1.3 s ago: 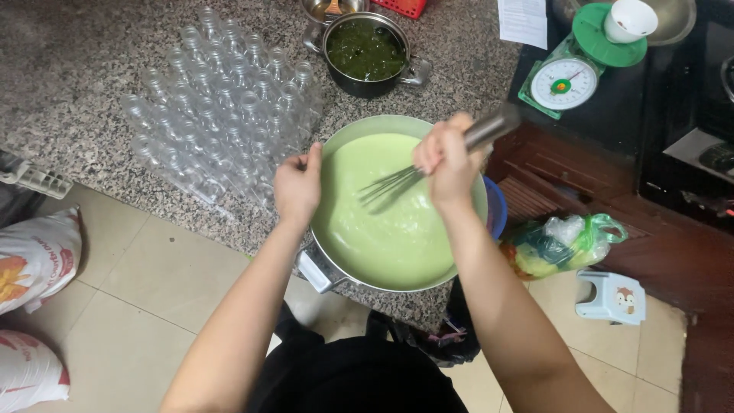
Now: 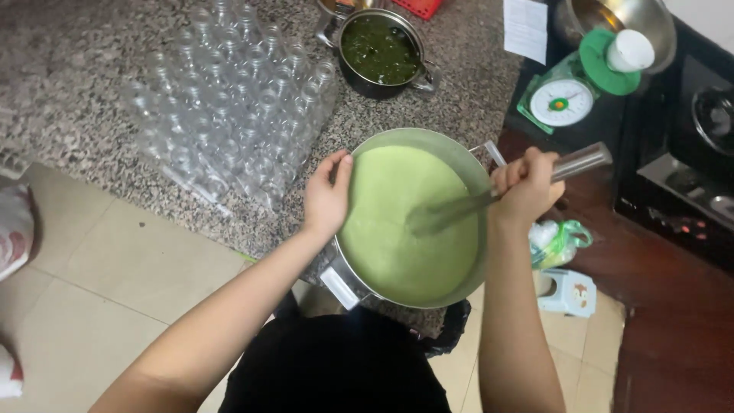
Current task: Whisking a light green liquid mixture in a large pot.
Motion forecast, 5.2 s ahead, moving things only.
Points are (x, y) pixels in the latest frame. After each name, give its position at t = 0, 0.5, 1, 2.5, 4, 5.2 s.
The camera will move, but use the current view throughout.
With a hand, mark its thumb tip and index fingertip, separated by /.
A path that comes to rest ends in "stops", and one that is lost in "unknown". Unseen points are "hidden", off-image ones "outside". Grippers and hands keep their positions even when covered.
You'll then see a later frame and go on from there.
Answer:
metal whisk: (505, 190) (461, 175) (431, 196) (464, 185) (482, 195) (497, 173)
left hand: (348, 159)/(344, 154) (335, 157)/(337, 147) (346, 136)/(349, 136) (349, 132)/(348, 138) stops
right hand: (534, 147)/(522, 169) (509, 137)/(499, 156) (454, 153)/(457, 175) (480, 143)/(485, 160) (502, 153)/(499, 170) (514, 127)/(509, 141)

